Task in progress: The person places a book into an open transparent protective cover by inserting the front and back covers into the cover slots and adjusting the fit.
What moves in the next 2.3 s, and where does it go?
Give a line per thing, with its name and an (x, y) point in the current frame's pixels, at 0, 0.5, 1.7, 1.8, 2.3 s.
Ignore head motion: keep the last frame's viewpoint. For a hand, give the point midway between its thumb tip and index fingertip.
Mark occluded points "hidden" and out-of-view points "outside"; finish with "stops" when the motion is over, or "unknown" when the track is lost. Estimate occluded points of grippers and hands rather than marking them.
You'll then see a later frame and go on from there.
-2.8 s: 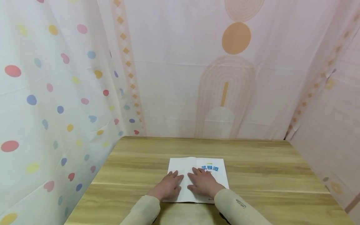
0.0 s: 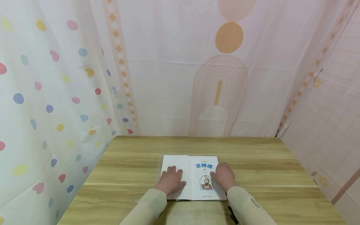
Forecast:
right hand: (207, 173) (208, 174) (209, 162) (208, 161) (197, 154)

